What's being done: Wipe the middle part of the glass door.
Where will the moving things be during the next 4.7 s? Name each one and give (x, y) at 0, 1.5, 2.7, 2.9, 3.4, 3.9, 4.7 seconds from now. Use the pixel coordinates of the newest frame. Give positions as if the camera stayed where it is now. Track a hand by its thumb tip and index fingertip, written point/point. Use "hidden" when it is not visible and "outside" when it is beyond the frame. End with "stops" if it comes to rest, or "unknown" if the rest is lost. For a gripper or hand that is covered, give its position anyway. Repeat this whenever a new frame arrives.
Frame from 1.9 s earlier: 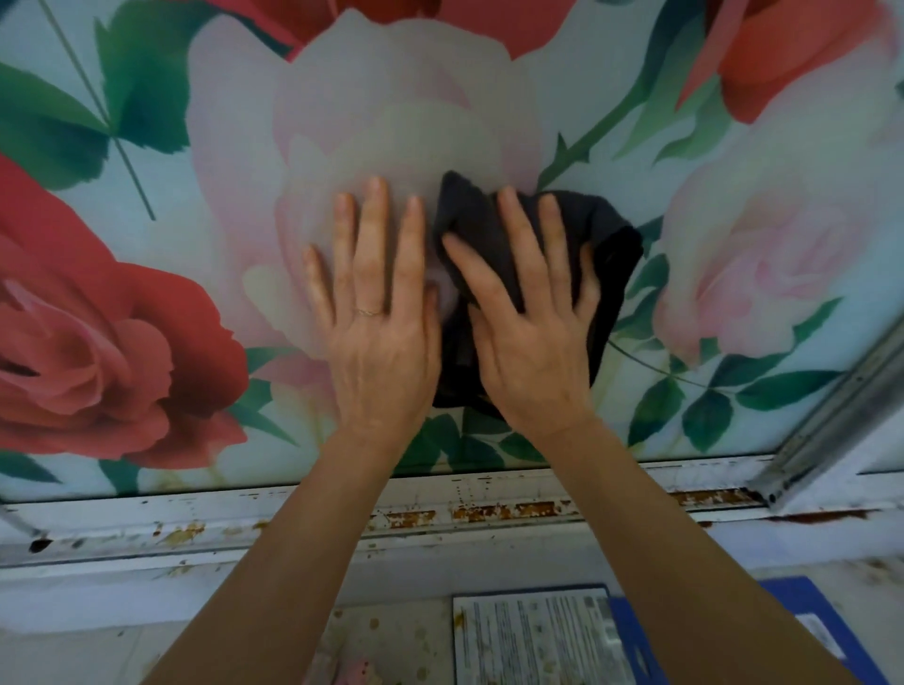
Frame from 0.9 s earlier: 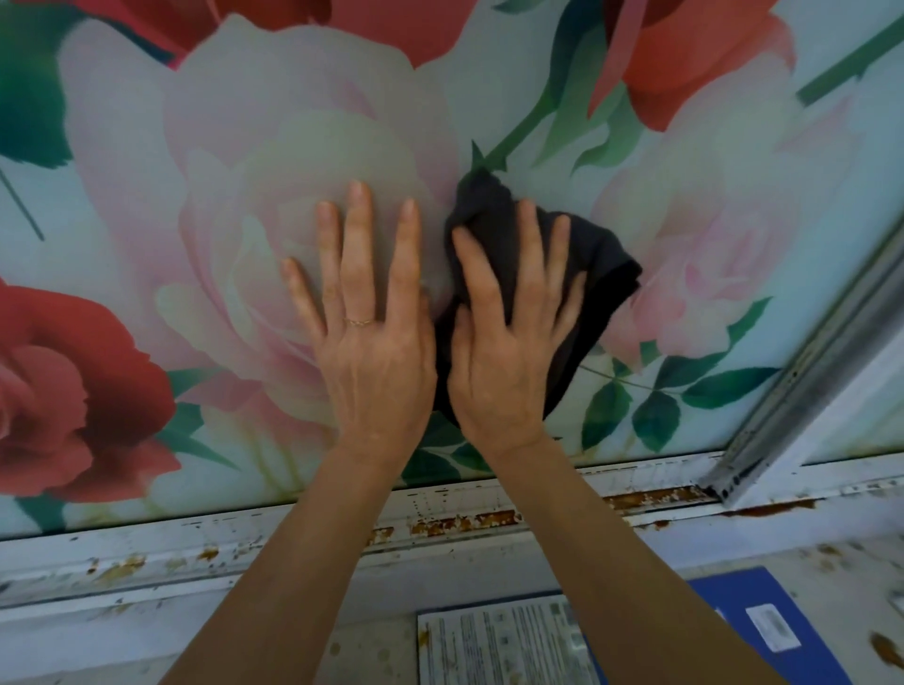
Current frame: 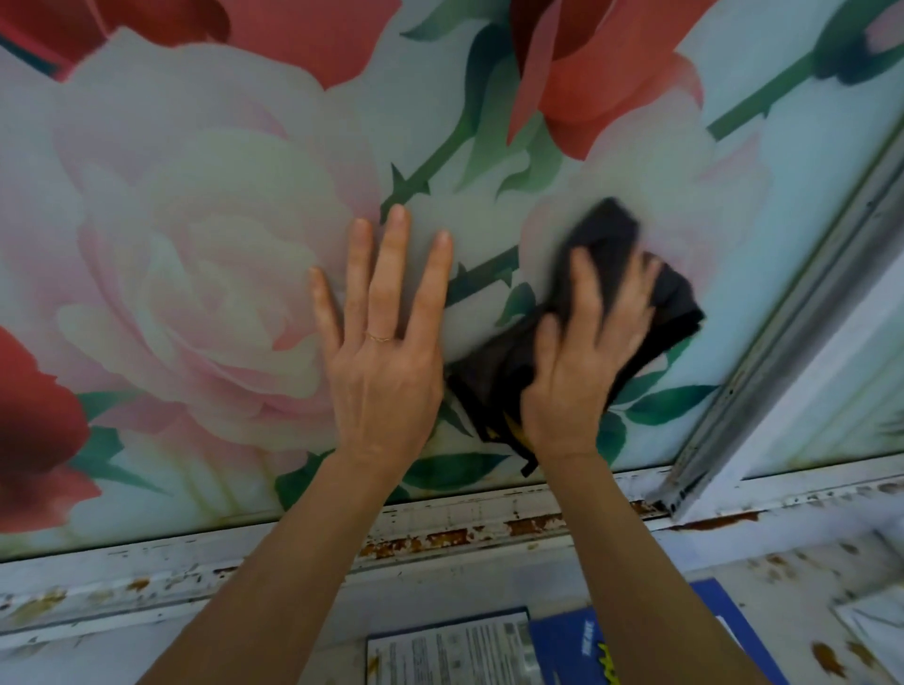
dark gray cleaning cloth: (582, 332) (630, 358) (589, 417) (604, 423) (541, 422) (471, 405) (381, 440)
left hand: (406, 300)/(422, 233) (555, 298)/(588, 248) (525, 328)/(564, 287) (513, 329)/(561, 288) (493, 333)/(520, 293) (404, 335)/(428, 292) (262, 363)/(283, 317)
right hand: (556, 303)/(583, 248) (593, 342)/(632, 293) (576, 387)/(625, 352) (610, 395)/(656, 355) (503, 407)/(542, 366) (423, 387)/(451, 350) (323, 429)/(324, 389)

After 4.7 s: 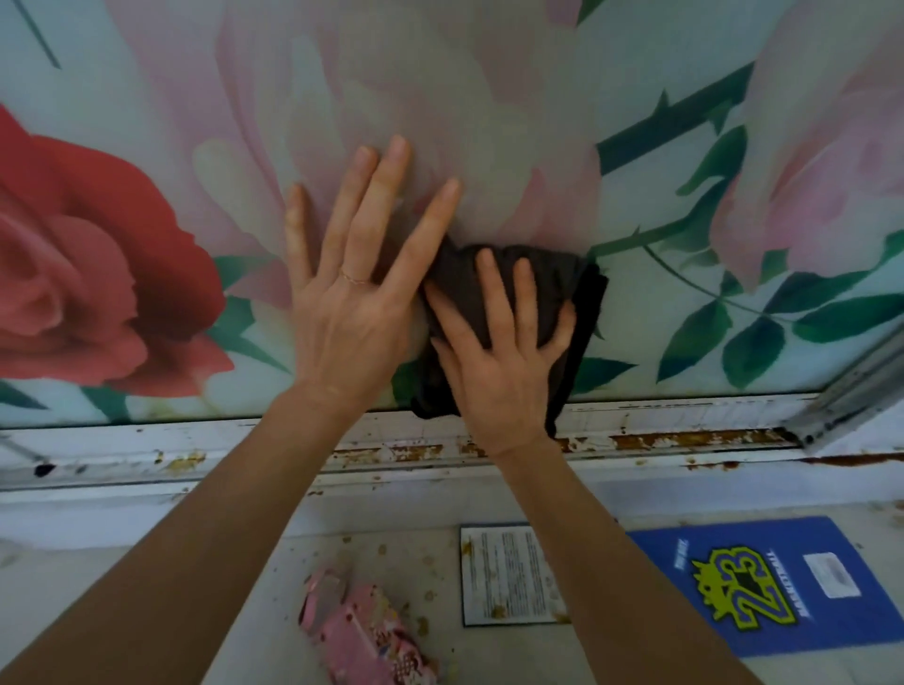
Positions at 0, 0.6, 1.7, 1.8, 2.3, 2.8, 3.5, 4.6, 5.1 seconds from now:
dark gray cleaning cloth: (508, 332) (460, 350) (345, 356) (325, 358) (345, 352) (309, 354) (237, 344) (89, 364) (108, 381)
left hand: (392, 234)/(422, 173) (293, 239)/(308, 173) (188, 275)/(192, 212) (162, 276)/(156, 213) (175, 295)/(146, 230) (117, 303)/(96, 244) (63, 299)/(20, 240) outside outside
right hand: (444, 317)/(450, 272) (396, 346)/(387, 299) (298, 366)/(257, 316) (273, 363)/(236, 311) (286, 369)/(260, 316) (268, 359)/(229, 315) (203, 354)/(152, 305) (58, 365)/(9, 332) (77, 388)/(13, 354)

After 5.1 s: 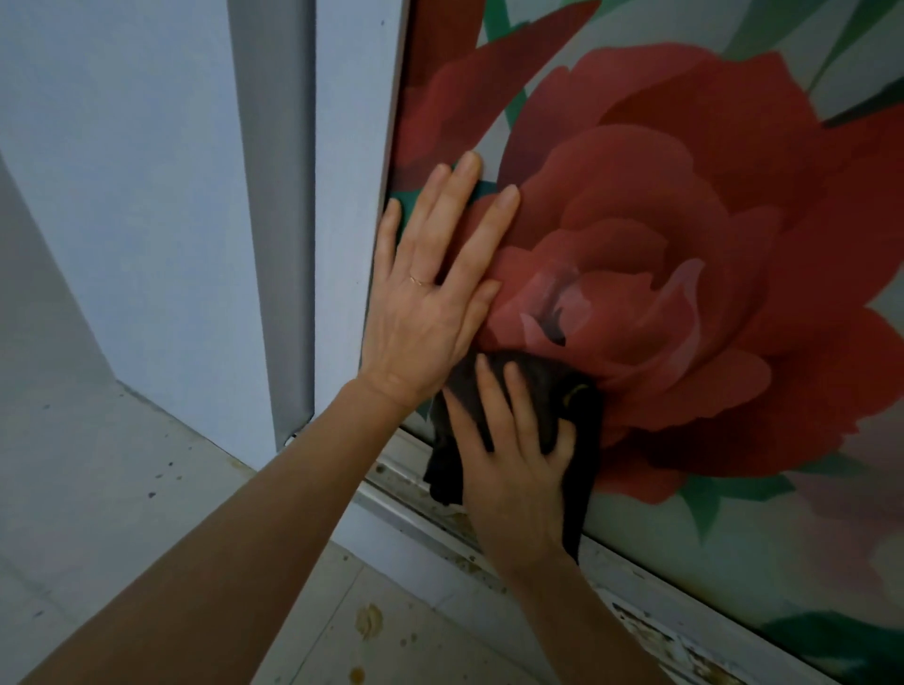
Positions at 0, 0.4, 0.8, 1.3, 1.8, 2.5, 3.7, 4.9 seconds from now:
dark gray cleaning cloth: (516, 441) (630, 495) (743, 535) (867, 565) outside outside outside hidden
left hand: (498, 259)/(494, 187) (538, 252)/(515, 171) (642, 251)/(637, 157) (687, 283)/(690, 185) (746, 293)/(728, 189) outside unknown
right hand: (474, 424)/(460, 373) (592, 477)/(577, 426) (701, 523)/(685, 461) (807, 555)/(805, 486) (898, 577)/(903, 508) outside unknown

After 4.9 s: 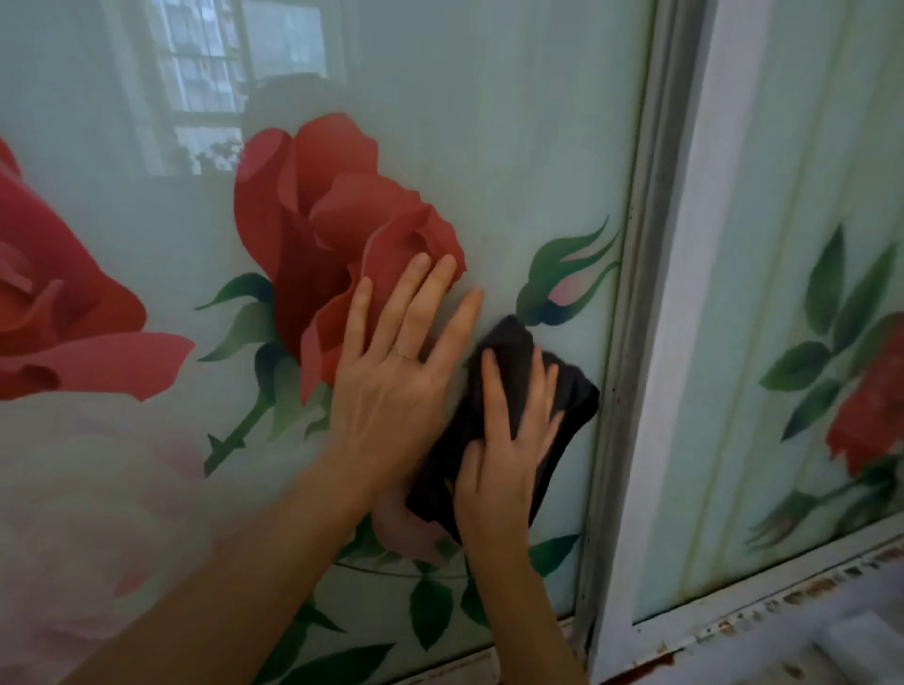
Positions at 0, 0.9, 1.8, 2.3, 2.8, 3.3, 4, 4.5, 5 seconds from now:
dark gray cleaning cloth: (506, 424) (517, 142) outside outside outside outside outside outside outside
left hand: (435, 328)/(457, 275) (376, 80)/outside outside outside outside outside outside outside unknown
right hand: (491, 426)/(500, 345) (497, 144)/outside outside outside outside outside outside outside outside

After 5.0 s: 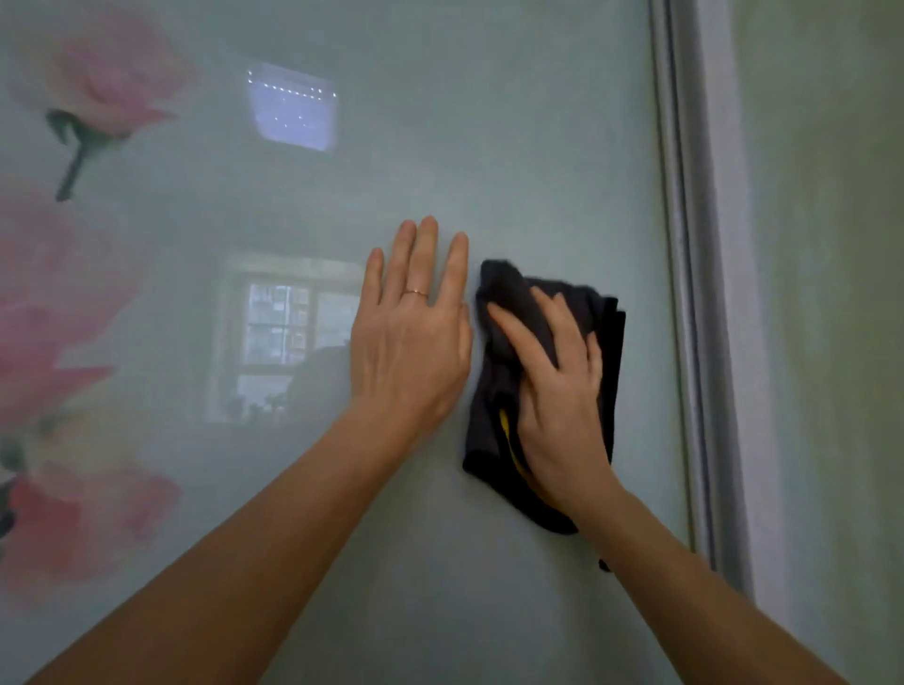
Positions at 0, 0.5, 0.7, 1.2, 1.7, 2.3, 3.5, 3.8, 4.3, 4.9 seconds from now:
dark gray cleaning cloth: (547, 391) (571, 225) (579, 249) (619, 188) (606, 119) (621, 128) (737, 107) (746, 104) (755, 104) (777, 100)
left hand: (454, 297)/(447, 235) (483, 142)/(489, 115) (490, 156)/(497, 103) (494, 124)/(512, 79) (528, 92)/(522, 41) (544, 59)/(540, 5) (635, 57)/(627, 24) (701, 26)/(682, 1) (703, 21)/outside (713, 5)/outside
right hand: (528, 365)/(503, 302) (555, 206)/(537, 163) (554, 237)/(539, 184) (590, 190)/(575, 136) (576, 111)/(558, 69) (600, 134)/(593, 76) (728, 90)/(703, 48) (731, 87)/(719, 40) (730, 103)/(735, 24) (750, 100)/(735, 40)

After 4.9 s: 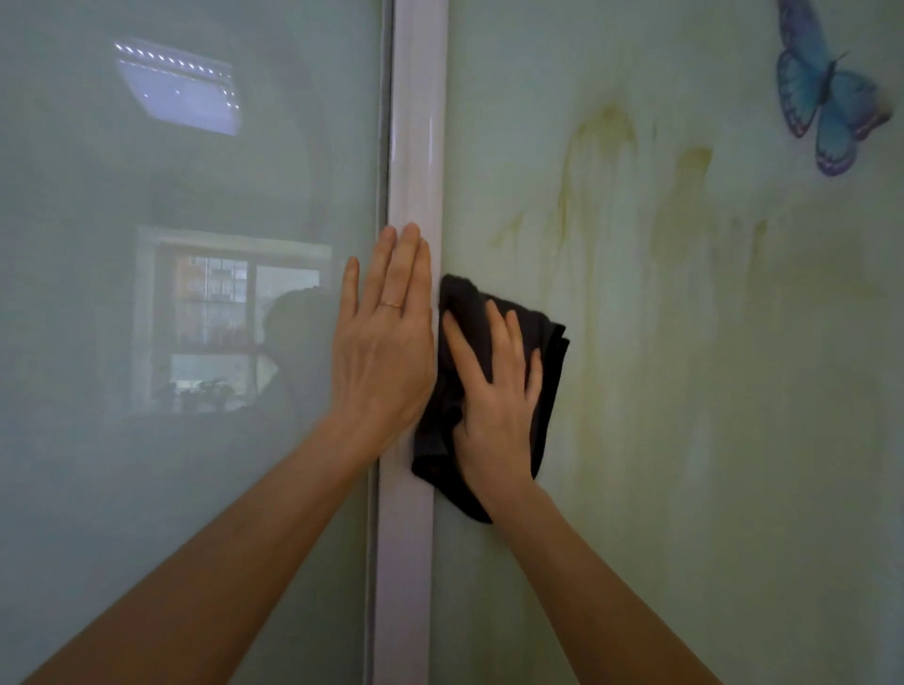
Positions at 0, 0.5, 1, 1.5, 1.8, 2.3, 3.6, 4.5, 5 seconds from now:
dark gray cleaning cloth: (492, 395) (527, 334) (519, 347) (533, 318) (538, 302) (534, 267) (587, 198) (584, 187) (597, 203)
left hand: (415, 295)/(411, 238) (418, 260)/(429, 204) (419, 259)/(428, 206) (407, 259)/(420, 206) (413, 265)/(428, 203) (454, 208)/(442, 148) (479, 169)/(462, 111) (483, 174)/(459, 115) (474, 176)/(457, 115)
right hand: (469, 387)/(459, 313) (525, 307)/(514, 245) (489, 309)/(498, 258) (507, 285)/(508, 232) (503, 273)/(510, 218) (500, 233)/(507, 177) (576, 161)/(567, 116) (610, 151)/(633, 71) (605, 139)/(603, 144)

